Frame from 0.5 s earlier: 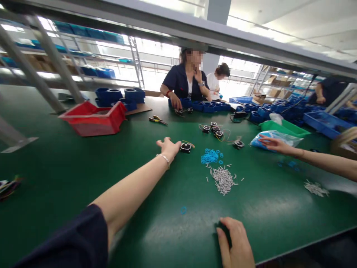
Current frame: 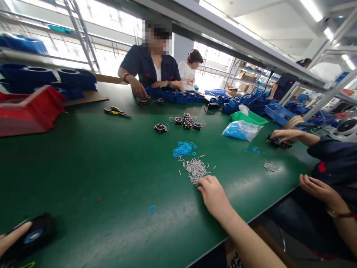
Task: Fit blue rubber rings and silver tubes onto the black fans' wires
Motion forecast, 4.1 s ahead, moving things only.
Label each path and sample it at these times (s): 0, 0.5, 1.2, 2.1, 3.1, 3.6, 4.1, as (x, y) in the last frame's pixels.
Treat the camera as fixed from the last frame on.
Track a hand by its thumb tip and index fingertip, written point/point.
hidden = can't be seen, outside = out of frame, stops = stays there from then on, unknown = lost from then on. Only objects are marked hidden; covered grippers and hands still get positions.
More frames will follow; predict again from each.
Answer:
black fan with coloured wires: hidden hidden (145, 235) hidden (155, 224) (155, 232) (161, 232)
right hand: (201, 189)/(196, 188) (201, 187)/(197, 191) (165, 214)/(161, 220) (189, 196)/(188, 195) (168, 220)/(170, 227) (166, 240)/(170, 222) (200, 185)/(200, 187)

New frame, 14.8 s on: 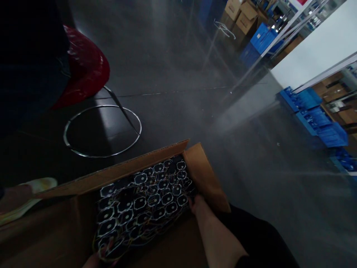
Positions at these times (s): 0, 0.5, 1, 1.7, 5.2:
batch of black fans: (144, 205) (145, 206) (146, 208) (145, 214) hidden

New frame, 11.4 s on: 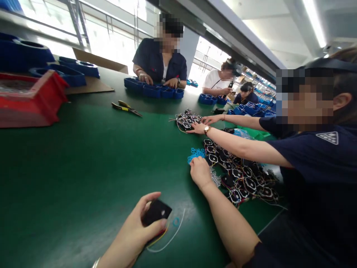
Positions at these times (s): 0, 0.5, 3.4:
black fan with coloured wires: (157, 214) (160, 216) (142, 196)
left hand: (169, 217)/(160, 196) (169, 217)/(163, 196) (192, 155)/(187, 149)
right hand: (193, 164)/(192, 165) (194, 170)/(190, 170) (235, 206)/(231, 211)

